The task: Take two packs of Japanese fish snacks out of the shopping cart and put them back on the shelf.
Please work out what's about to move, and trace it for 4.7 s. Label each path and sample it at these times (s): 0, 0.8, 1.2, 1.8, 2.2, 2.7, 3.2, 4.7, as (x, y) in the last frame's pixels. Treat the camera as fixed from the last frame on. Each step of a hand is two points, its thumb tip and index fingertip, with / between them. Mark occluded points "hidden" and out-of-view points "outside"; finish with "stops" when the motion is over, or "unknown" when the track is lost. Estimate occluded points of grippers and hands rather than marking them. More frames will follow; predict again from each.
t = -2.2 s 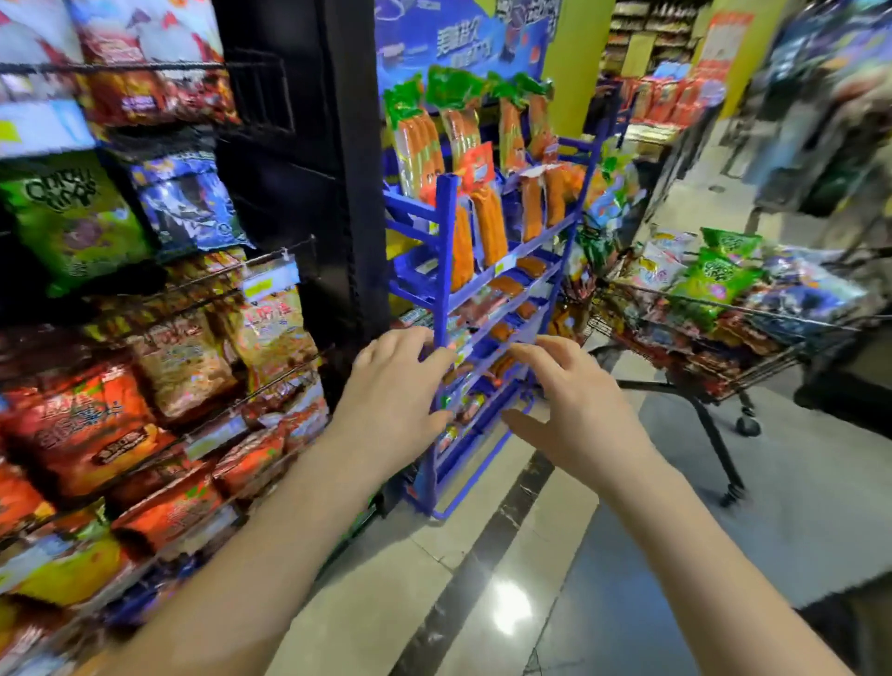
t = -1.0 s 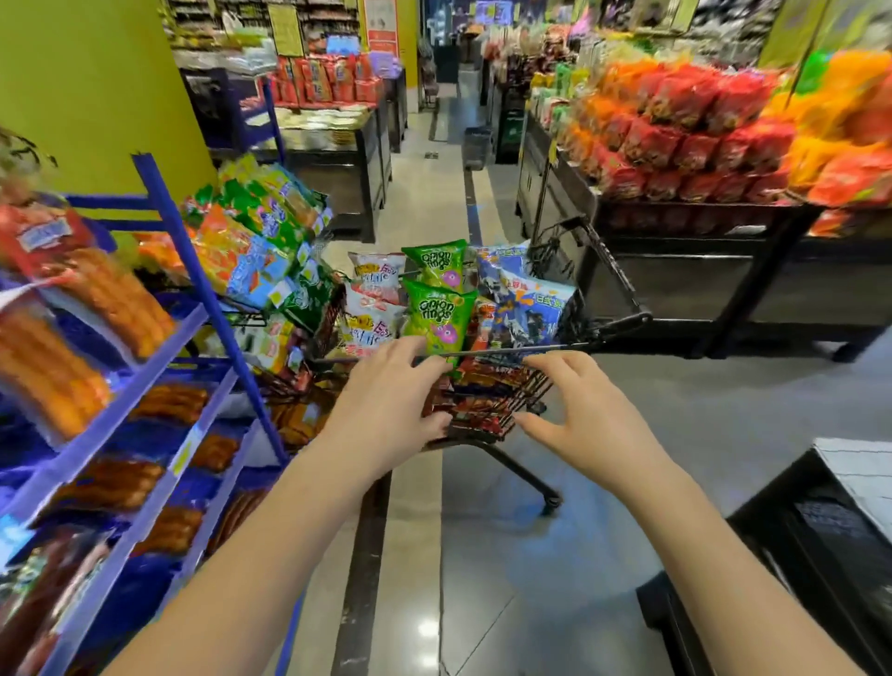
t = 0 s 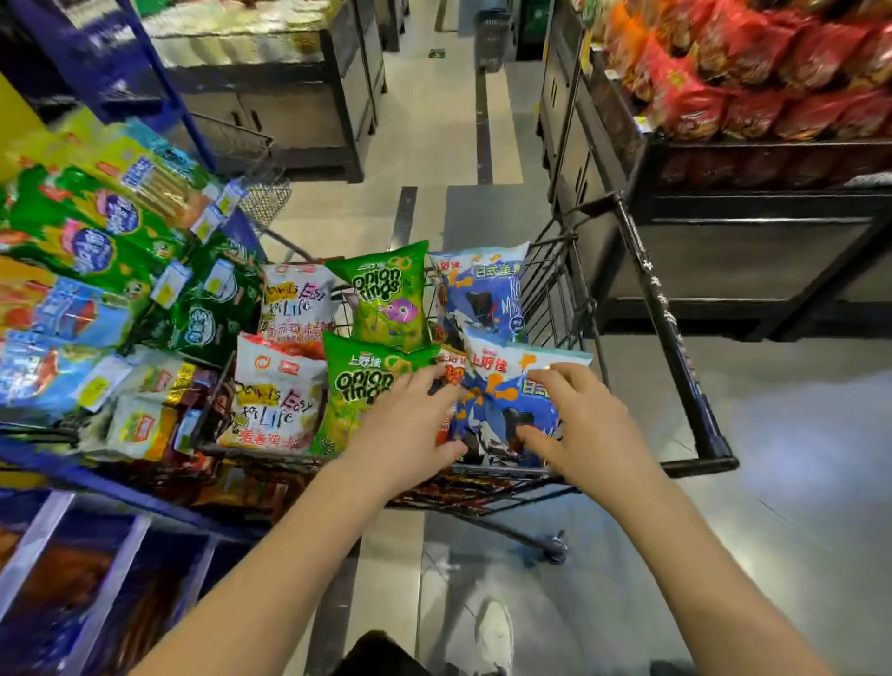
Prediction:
blue Japanese fish snack bag: (510, 399) (510, 399) (475, 359) (396, 290) (384, 279) (377, 276) (322, 258) hidden
blue Japanese fish snack bag: (479, 294) (479, 294) (479, 294) (479, 294) (483, 302) (483, 298) (445, 229) hidden
left hand: (468, 445)/(465, 385) (507, 429)/(472, 386) (468, 382)/(449, 352) (392, 290)/(369, 275) (372, 274)/(346, 266) (365, 267)/(332, 263) (312, 241)/(283, 255) unknown
right hand: (520, 431)/(533, 376) (528, 393)/(542, 353) (528, 354)/(542, 316) (492, 303)/(519, 274) (489, 313)/(516, 290) (481, 306)/(503, 291) (450, 229)/(456, 222) unknown

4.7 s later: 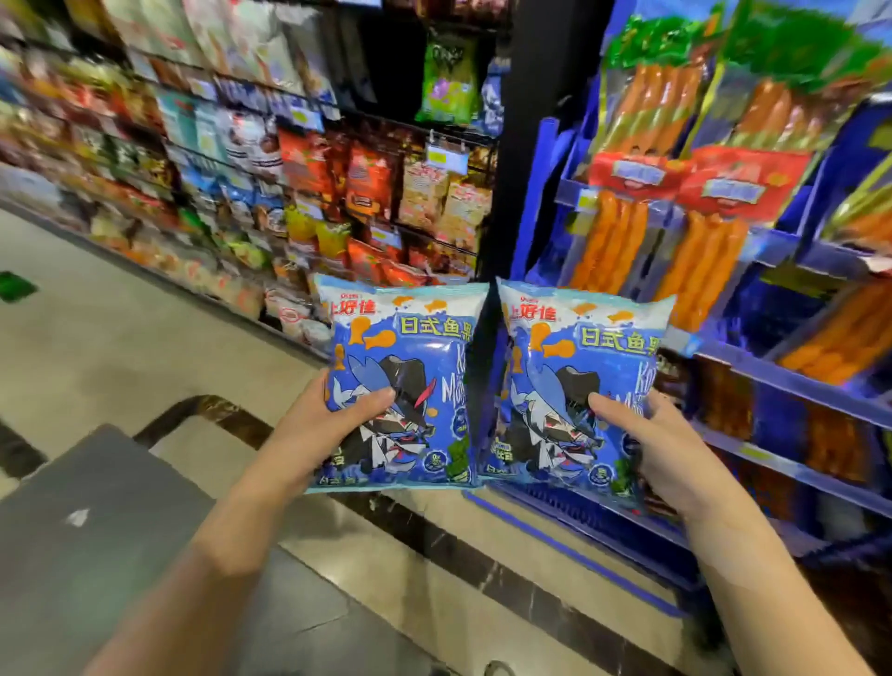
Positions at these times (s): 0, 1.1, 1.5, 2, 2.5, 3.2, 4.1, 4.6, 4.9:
blue Japanese fish snack bag: (397, 385) (259, 159) (285, 113) (327, 92) (338, 78) (350, 80) (358, 84) (363, 88) (377, 80)
blue Japanese fish snack bag: (574, 390) (382, 165) (380, 123) (425, 116) (447, 101) (479, 89) (497, 105) (501, 108) (496, 100)
left hand: (400, 401)/(384, 373) (252, 157)/(252, 157) (277, 116)/(286, 113) (311, 80)/(332, 91) (324, 62)/(343, 69) (337, 70)/(356, 74) (344, 76)/(362, 82) (353, 79)/(366, 82) (367, 69)/(384, 78)
right hand: (589, 402)/(589, 378) (381, 160)/(393, 153) (364, 108)/(404, 121) (424, 102)/(442, 106) (441, 75)/(469, 92) (471, 57)/(494, 72) (498, 106)/(508, 95) (508, 112)/(531, 100) (487, 98)/(529, 93)

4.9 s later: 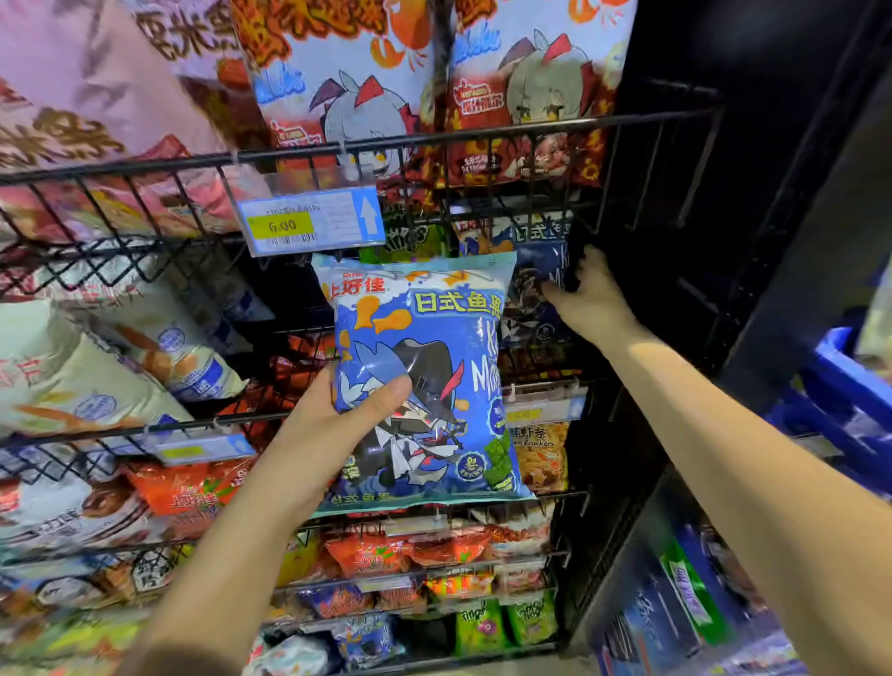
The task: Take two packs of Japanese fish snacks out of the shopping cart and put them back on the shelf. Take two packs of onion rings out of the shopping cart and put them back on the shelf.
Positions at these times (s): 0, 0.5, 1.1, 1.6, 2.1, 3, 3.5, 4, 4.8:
blue Japanese fish snack bag: (422, 381) (517, 329) (510, 296) (530, 295) (531, 294) (532, 295) (532, 295) hidden hidden
left hand: (410, 380)/(394, 346) (519, 300)/(513, 304) (505, 273)/(450, 252) (529, 317)/(478, 261) (510, 333)/(469, 275) (559, 415)/(554, 323) outside unknown
right hand: (534, 284)/(577, 252) (552, 293)/(563, 277) (533, 268)/(546, 259) (556, 313)/(585, 277) (562, 328)/(593, 302) (629, 413)/(655, 326) outside unknown

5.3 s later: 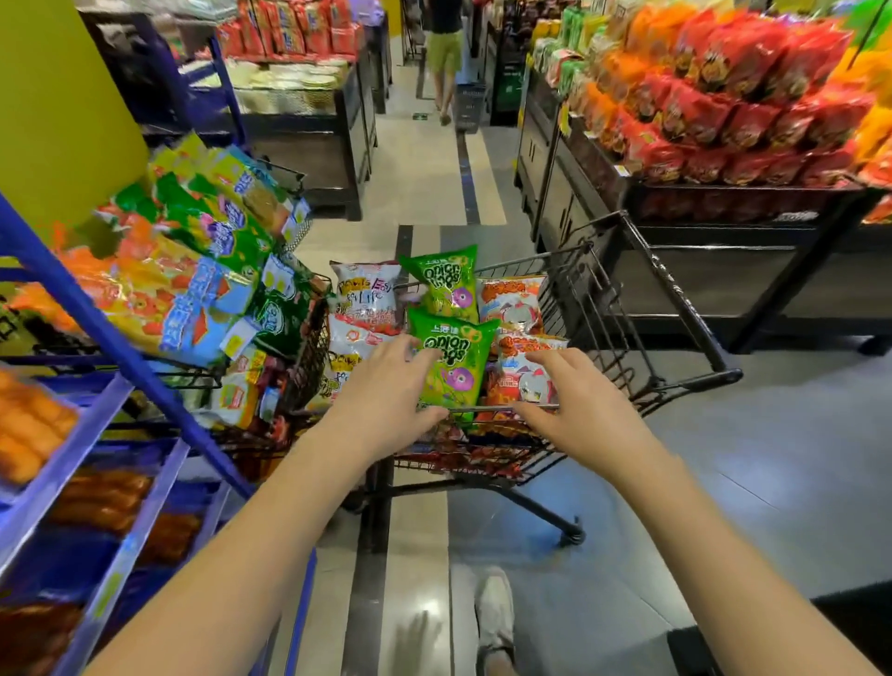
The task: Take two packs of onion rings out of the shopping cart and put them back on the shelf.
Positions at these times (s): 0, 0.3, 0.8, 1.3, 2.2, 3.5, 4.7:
green onion rings bag: (452, 361) (452, 361) (449, 366) (447, 382) (391, 313) (311, 297) hidden
green onion rings bag: (445, 283) (445, 283) (445, 283) (445, 283) (451, 281) (406, 248) outside
left hand: (446, 408)/(438, 346) (448, 359)/(433, 319) (441, 360)/(406, 334) (449, 377)/(429, 365) (403, 296)/(383, 301) (330, 270)/(307, 279) unknown
right hand: (514, 400)/(529, 347) (498, 347)/(507, 314) (485, 327)/(487, 303) (488, 320)/(493, 301) (454, 297)/(473, 282) (414, 245)/(412, 250) unknown

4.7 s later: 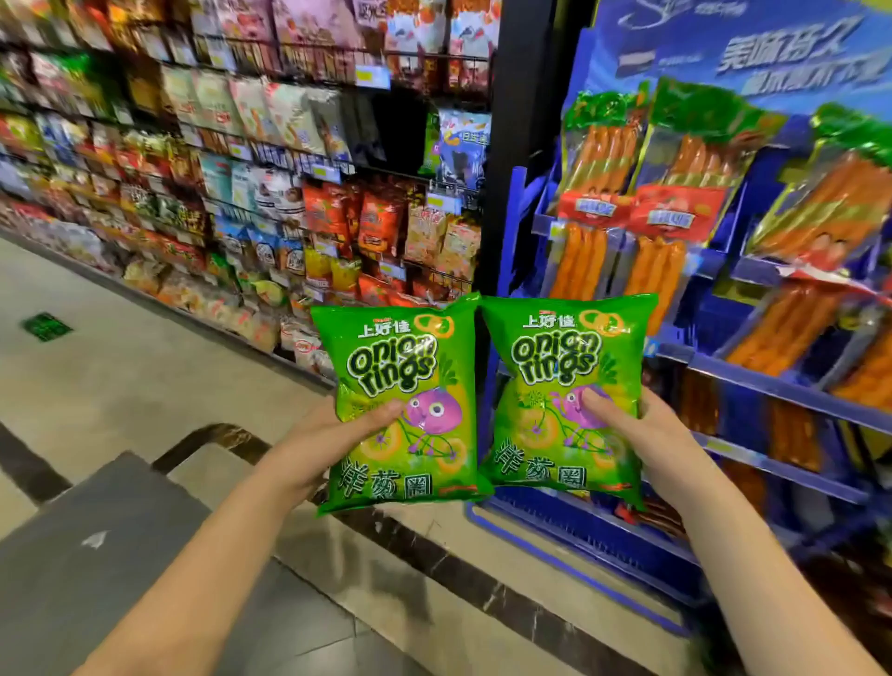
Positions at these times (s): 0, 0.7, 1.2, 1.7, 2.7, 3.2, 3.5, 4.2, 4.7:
green onion rings bag: (404, 403) (267, 264) (282, 188) (281, 149) (303, 143) (308, 150) (318, 156) (327, 151) (328, 138)
green onion rings bag: (566, 394) (389, 255) (383, 201) (366, 173) (406, 142) (428, 144) (439, 146) (442, 147) (429, 133)
left hand: (402, 410)/(407, 398) (265, 269)/(266, 258) (279, 186)/(289, 191) (276, 148)/(296, 159) (295, 145)/(317, 149) (301, 146)/(324, 163) (312, 159)/(331, 166) (323, 158)/(338, 159) (323, 143)/(341, 145)
right hand: (581, 395)/(580, 384) (386, 240)/(405, 241) (376, 186)/(396, 188) (356, 156)/(386, 167) (393, 119)/(412, 132) (420, 125)/(438, 130) (432, 132)/(453, 138) (440, 147)/(457, 153) (425, 151)/(437, 160)

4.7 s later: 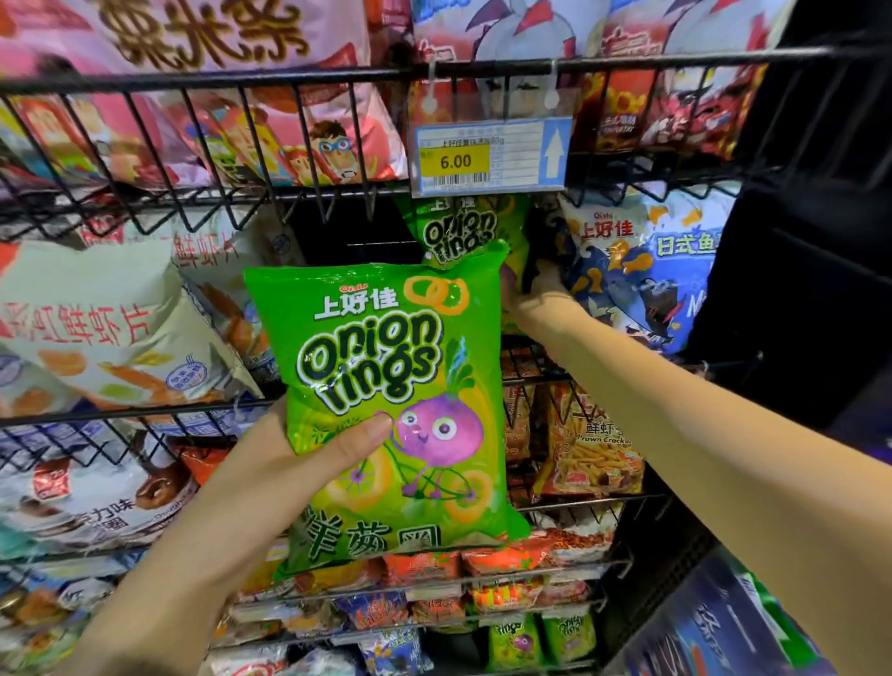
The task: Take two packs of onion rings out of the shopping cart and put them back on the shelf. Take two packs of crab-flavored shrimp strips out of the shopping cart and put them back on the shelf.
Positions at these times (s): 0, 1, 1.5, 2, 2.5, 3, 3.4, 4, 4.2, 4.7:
green onion rings bag: (392, 406) (479, 289) (478, 276) (480, 284) (477, 284) (488, 287) (488, 287) (488, 287) hidden hidden
left hand: (382, 433)/(384, 380) (458, 283)/(433, 277) (468, 307)/(423, 246) (453, 332)/(434, 271) (465, 321)/(422, 267) (508, 373)/(476, 271) (660, 466)/(649, 332) outside unknown
right hand: (501, 283)/(515, 289) (521, 249)/(537, 245) (519, 280)/(532, 276) (531, 316)/(536, 330) (510, 319)/(547, 315) (547, 356)/(561, 291) (704, 479)/(724, 355) outside unknown

